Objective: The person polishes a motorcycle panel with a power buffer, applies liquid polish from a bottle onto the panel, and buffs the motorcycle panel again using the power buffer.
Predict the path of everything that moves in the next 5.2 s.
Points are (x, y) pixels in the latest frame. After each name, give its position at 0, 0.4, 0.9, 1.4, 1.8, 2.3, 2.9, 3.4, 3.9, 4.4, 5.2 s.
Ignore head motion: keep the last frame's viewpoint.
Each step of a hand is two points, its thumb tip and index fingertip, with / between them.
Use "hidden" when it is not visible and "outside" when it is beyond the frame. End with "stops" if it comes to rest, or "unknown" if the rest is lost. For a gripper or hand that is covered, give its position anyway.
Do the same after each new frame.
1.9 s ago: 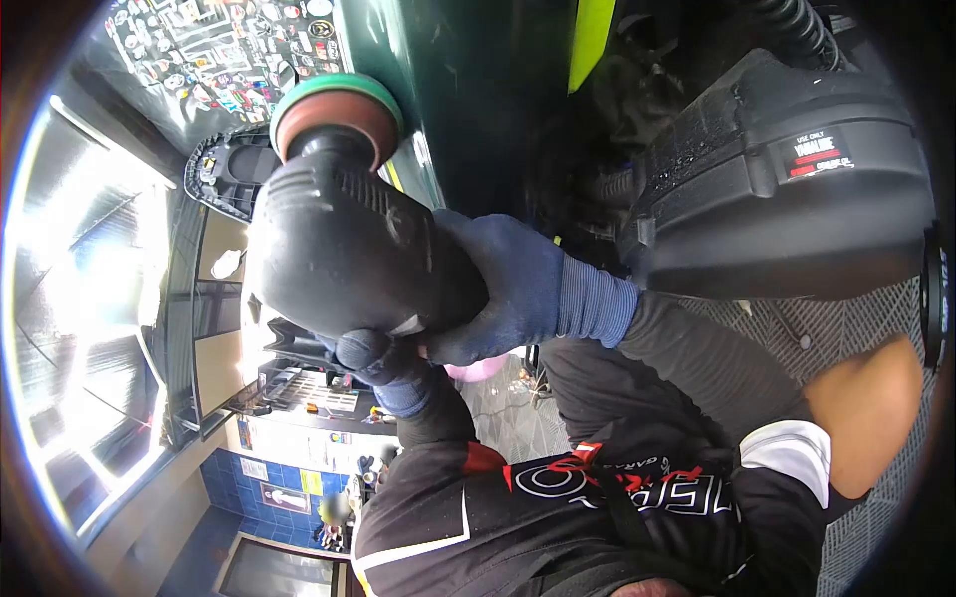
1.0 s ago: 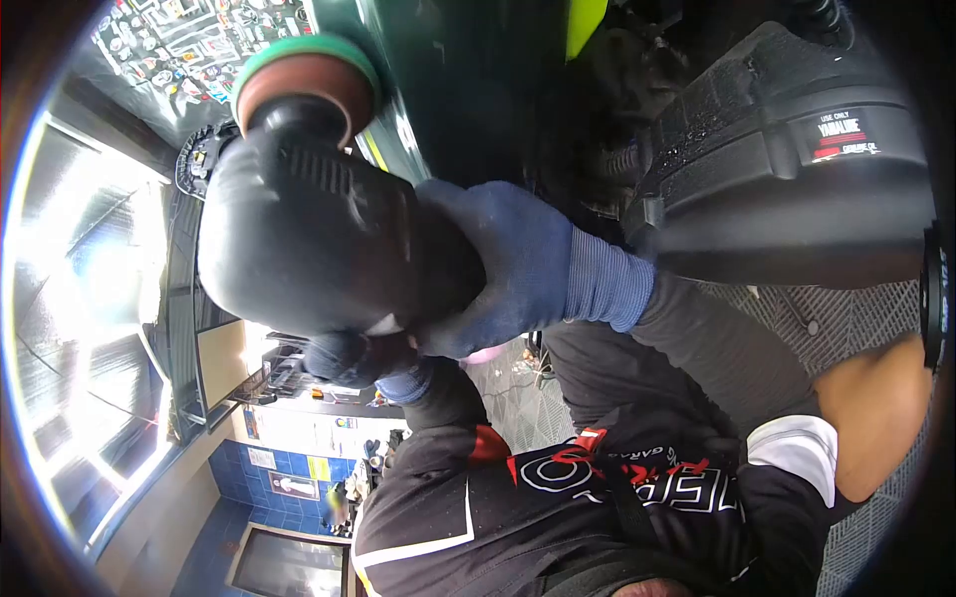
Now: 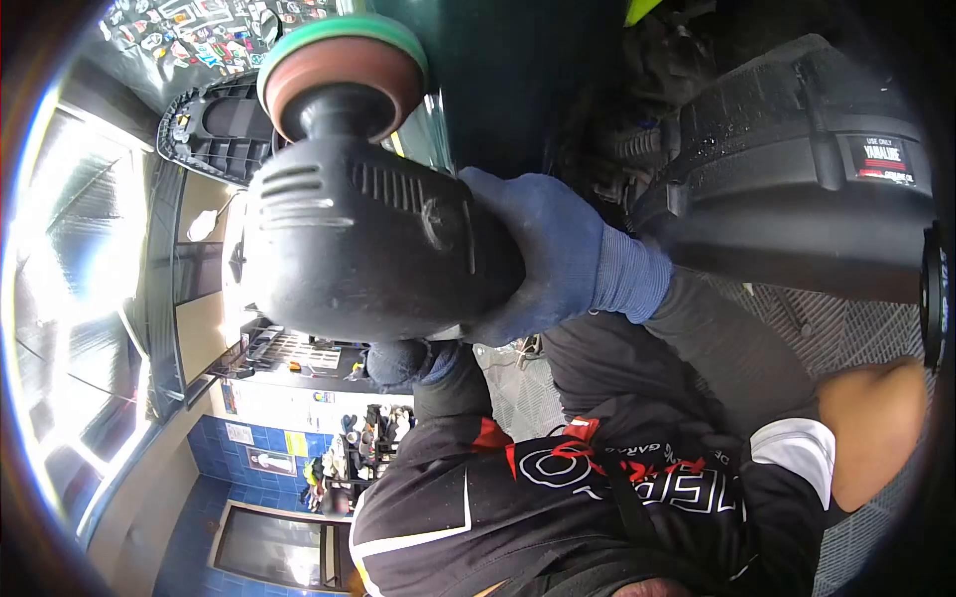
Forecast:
black power buffer with green pad: (366, 231) (424, 272) (290, 146) (415, 260) (422, 264) (276, 137) (425, 248) (263, 55) hidden (374, 277) (359, 317)
blue microfiber cloth: hidden hidden hidden hidden hidden hidden hidden (621, 342) (621, 342) (538, 278) (505, 255)
right hand: (465, 325)/(433, 202) (486, 327)/(461, 239) (435, 338)/(373, 183) (478, 331)/(449, 244) (486, 329)/(456, 235) (412, 321)/(367, 116) (474, 329)/(438, 234) (378, 322)/(329, 119) (300, 269)/(247, 72) (416, 408)/(374, 304) (401, 392)/(355, 314)

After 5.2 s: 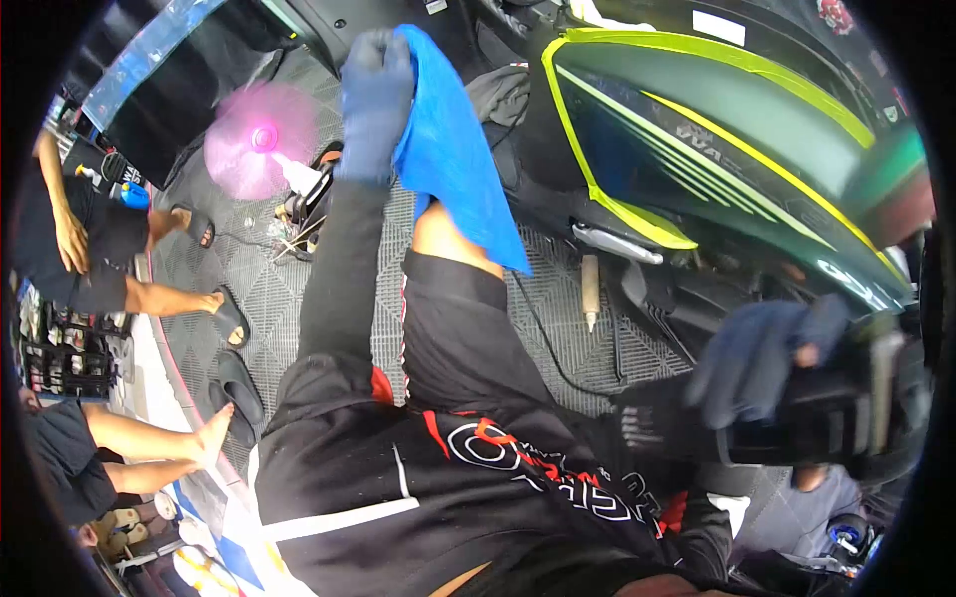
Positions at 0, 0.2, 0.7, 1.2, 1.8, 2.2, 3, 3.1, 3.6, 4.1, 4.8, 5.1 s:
black power buffer with green pad: (836, 388) (735, 281) (892, 161) hidden hidden hidden hidden hidden hidden hidden hidden hidden
blue microfiber cloth: (451, 152) (501, 106) (476, 81) (713, 36) (746, 89) stops
left hand: (402, 35)/(397, 41) outside outside outside outside/(656, 15) unknown
right hand: (788, 478)/(820, 354) (726, 392)/(689, 287) unknown

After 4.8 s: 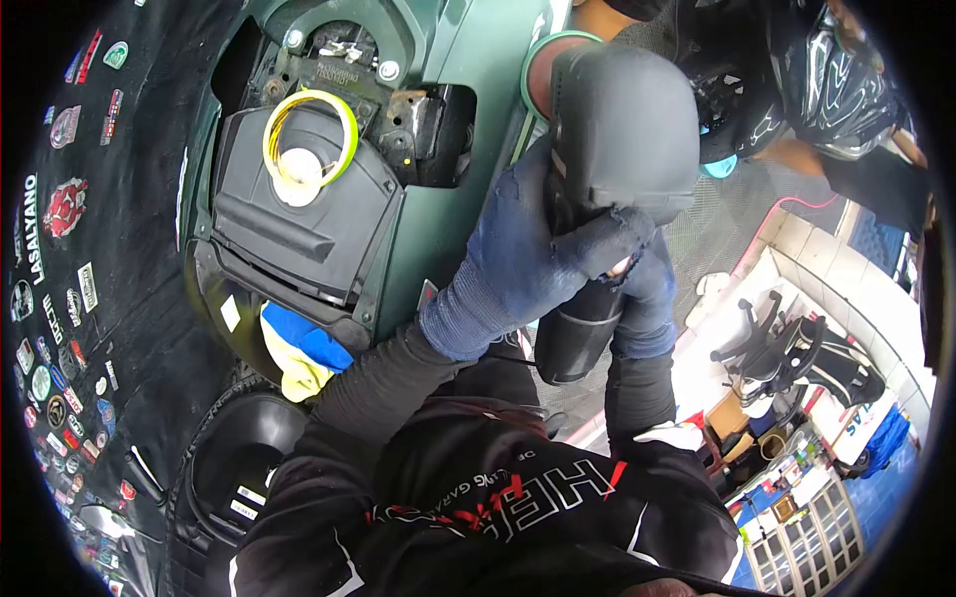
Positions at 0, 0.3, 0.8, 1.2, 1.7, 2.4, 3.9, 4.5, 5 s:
black power buffer with green pad: (609, 187) (635, 106) (576, 270) (553, 300) (612, 184) (614, 206) (659, 104) (570, 288) (553, 298)
left hand: (633, 222)/(604, 150) (660, 115)/(640, 72) (586, 326)/(558, 250) (556, 353)/(532, 278) (628, 233)/(592, 153) (611, 249)/(597, 175) (672, 118)/(637, 57) (569, 355)/(539, 267) (556, 373)/(531, 276)
right hand: (582, 245)/(587, 175) (620, 183)/(604, 148) (535, 330)/(539, 311) (516, 355)/(516, 301) (578, 264)/(571, 216) (562, 288)/(565, 259) (600, 223)/(591, 189) (546, 342)/(560, 307) (502, 374)/(514, 314)

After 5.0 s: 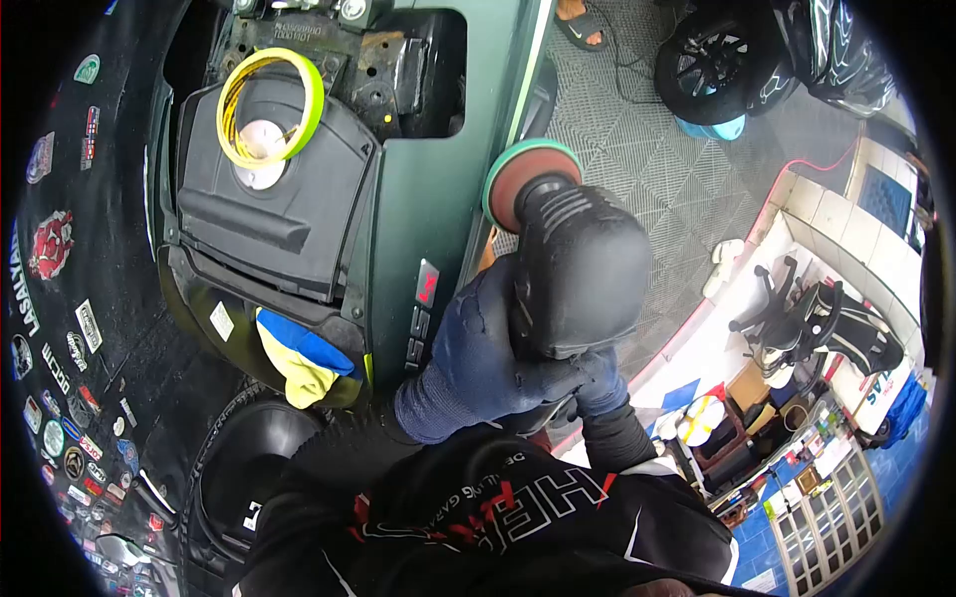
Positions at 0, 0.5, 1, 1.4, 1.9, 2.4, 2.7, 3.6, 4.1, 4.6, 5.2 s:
black power buffer with green pad: (575, 276) (668, 50) (640, 163) (557, 316) (596, 253) (590, 269) (570, 292) (588, 253) (545, 320) (529, 347) (613, 158)
left hand: (588, 368)/(548, 252) (708, 123)/(643, 38) (675, 251)/(615, 137) (573, 384)/(533, 307) (612, 346)/(558, 226) (613, 364)/(549, 245) (586, 375)/(533, 265) (607, 352)/(549, 234) (570, 397)/(517, 296) (547, 412)/(501, 320) (665, 238)/(582, 123)
right hand: (521, 368)/(529, 298) (634, 228)/(602, 128) (586, 290)/(567, 246) unknown

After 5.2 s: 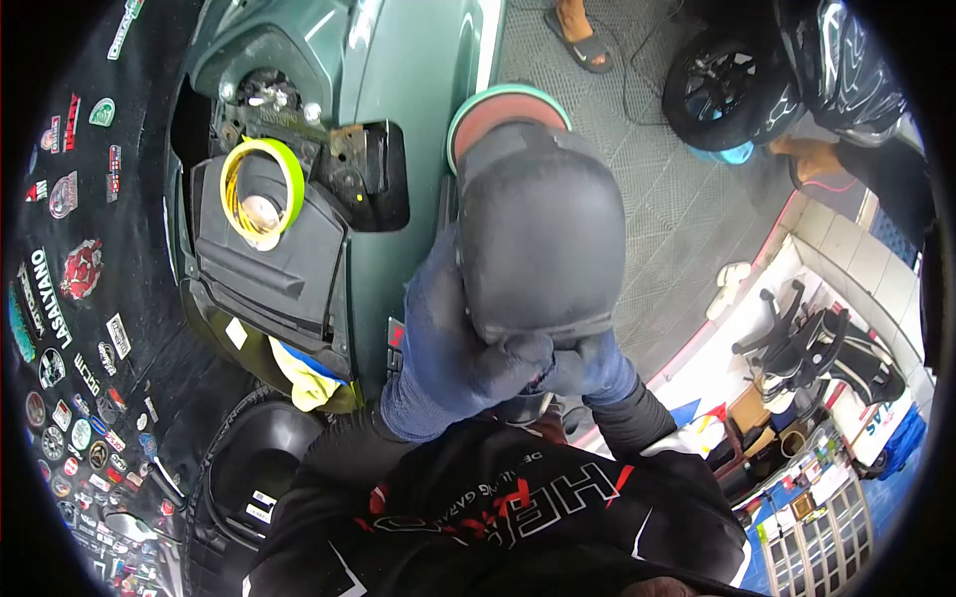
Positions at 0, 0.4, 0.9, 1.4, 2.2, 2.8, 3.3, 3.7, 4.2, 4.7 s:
black power buffer with green pad: (538, 246) (570, 140) (519, 347) (506, 334) (500, 342) (478, 385) (516, 286) (558, 140) (526, 511) outside
left hand: (557, 335)/(504, 220) (537, 181)/(527, 115) (521, 424)/(473, 344) (510, 397)/(478, 337) (503, 398)/(471, 337) (488, 434)/(458, 371) (524, 339)/(488, 252) (517, 34)/(540, 44) (520, 518)/(537, 461) outside
right hand: (503, 377)/(501, 272) (534, 273)/(547, 199) (487, 399)/(508, 358) (469, 399)/(478, 346) (465, 414)/(465, 362) (459, 441)/(462, 373) (493, 384)/(481, 292) (550, 165)/(521, 105) (539, 541)/(504, 496) outside

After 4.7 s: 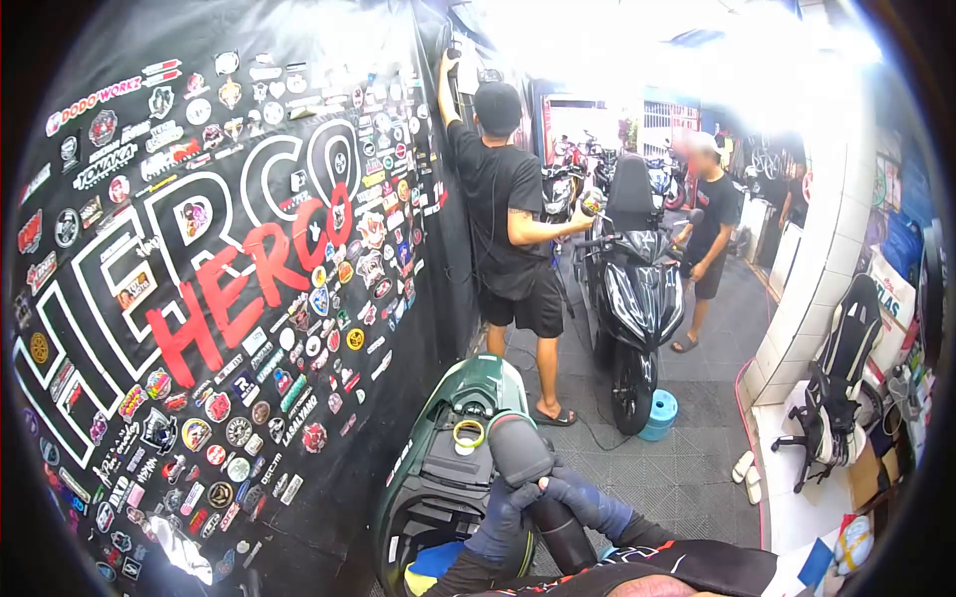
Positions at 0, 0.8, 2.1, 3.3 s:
black power buffer with green pad: (535, 485) (612, 500) (683, 478) (629, 455)
left hand: (539, 485)/(545, 453) (602, 502)/(637, 445) (711, 478)/(710, 443) (641, 461)/(655, 417)
right hand: (542, 477)/(525, 474) (663, 569)/(628, 574) (703, 560)/(662, 557) (673, 531)/(638, 537)

